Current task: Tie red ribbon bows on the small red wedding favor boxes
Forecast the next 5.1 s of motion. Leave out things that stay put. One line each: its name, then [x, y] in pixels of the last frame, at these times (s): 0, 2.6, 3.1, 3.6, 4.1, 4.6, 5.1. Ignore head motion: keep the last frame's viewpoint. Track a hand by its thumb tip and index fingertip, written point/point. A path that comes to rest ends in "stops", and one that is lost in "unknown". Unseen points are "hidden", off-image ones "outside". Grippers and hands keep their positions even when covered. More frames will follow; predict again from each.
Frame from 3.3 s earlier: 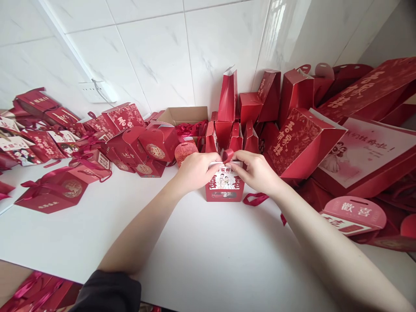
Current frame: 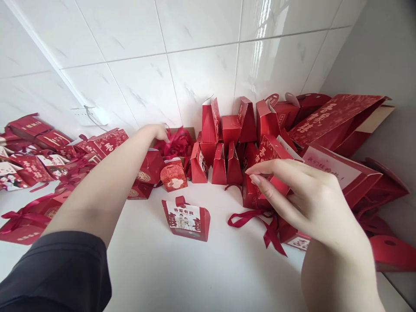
red favor box with white couple illustration: [186, 219] [191, 222] [188, 226] [191, 224] [191, 221] [193, 224] [194, 223]
left hand: [172, 137]/[172, 131] [188, 208]/[178, 212] [197, 200]/[177, 208] [196, 207]/[188, 210] [196, 204]/[176, 203] [198, 206]/[180, 211] [201, 205]/[197, 205]

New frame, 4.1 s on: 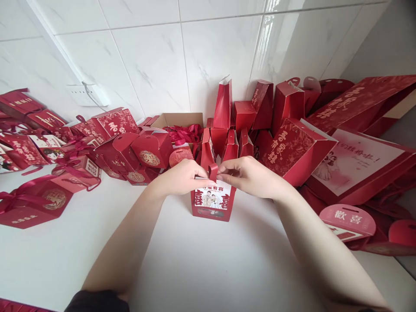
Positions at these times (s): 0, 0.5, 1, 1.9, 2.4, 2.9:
left hand: [214, 184]/[193, 183] [216, 186]/[197, 190] [219, 185]/[214, 185] [218, 181]/[216, 177] [214, 179]/[207, 186] [214, 182]/[209, 188]
right hand: [221, 178]/[219, 184] [225, 180]/[224, 189] [226, 180]/[229, 187] [227, 173]/[230, 178] [224, 177]/[228, 180] [224, 181]/[228, 185]

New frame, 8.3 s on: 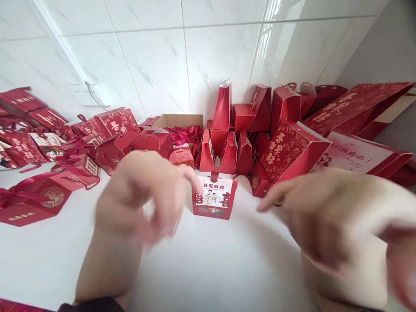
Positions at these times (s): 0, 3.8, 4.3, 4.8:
left hand: [183, 200]/[174, 203] [211, 174]/[205, 179] [208, 177]/[206, 180] [207, 178]/[192, 183]

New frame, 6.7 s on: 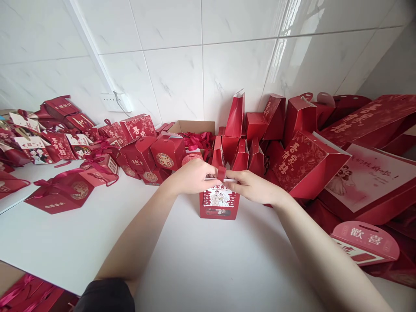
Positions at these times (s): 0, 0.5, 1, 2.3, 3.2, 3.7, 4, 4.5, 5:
red favor box with white couple illustration: [219, 199] [216, 199] [185, 194] [98, 182] [86, 180] [89, 183] stops
dark red handle strap: [253, 184] [253, 184] [253, 184] [253, 184] [253, 184] [251, 185] [249, 186] [244, 188] [245, 195]
left hand: [219, 181]/[208, 186] [215, 177]/[208, 181] [188, 169]/[180, 175] [95, 158]/[82, 161] [105, 188]/[55, 186] [140, 189]/[124, 175] [187, 194]/[195, 185] [243, 170]/[240, 168] [239, 177]/[236, 182]
right hand: [226, 185]/[226, 190] [221, 179]/[225, 184] [202, 220]/[196, 218] [202, 210]/[202, 217] [202, 209]/[202, 214] [233, 186]/[228, 183] unknown

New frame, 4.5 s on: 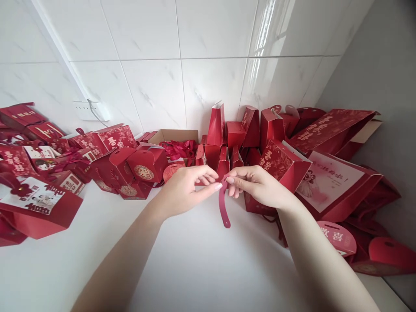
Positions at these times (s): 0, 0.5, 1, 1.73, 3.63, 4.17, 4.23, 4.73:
red floral favor box with gold characters: [117, 139] [117, 139] [117, 139] [117, 139] [91, 126] [196, 192] [200, 205] [206, 217]
dark red handle strap: [222, 202] [224, 208] [214, 206] [217, 201] [222, 197] [223, 212] [227, 213] hidden
left hand: [220, 184]/[219, 182] [218, 191]/[216, 196] [209, 189]/[202, 196] [215, 189]/[209, 197] [71, 106]/[71, 112] [189, 180]/[187, 178] [195, 191]/[195, 188] [202, 197]/[198, 201]
right hand: [228, 181]/[228, 191] [221, 187]/[229, 200] [218, 190]/[215, 187] [218, 188]/[216, 189] [232, 183]/[228, 185] [232, 189]/[230, 196] [233, 188]/[229, 193] [218, 194]/[219, 200]

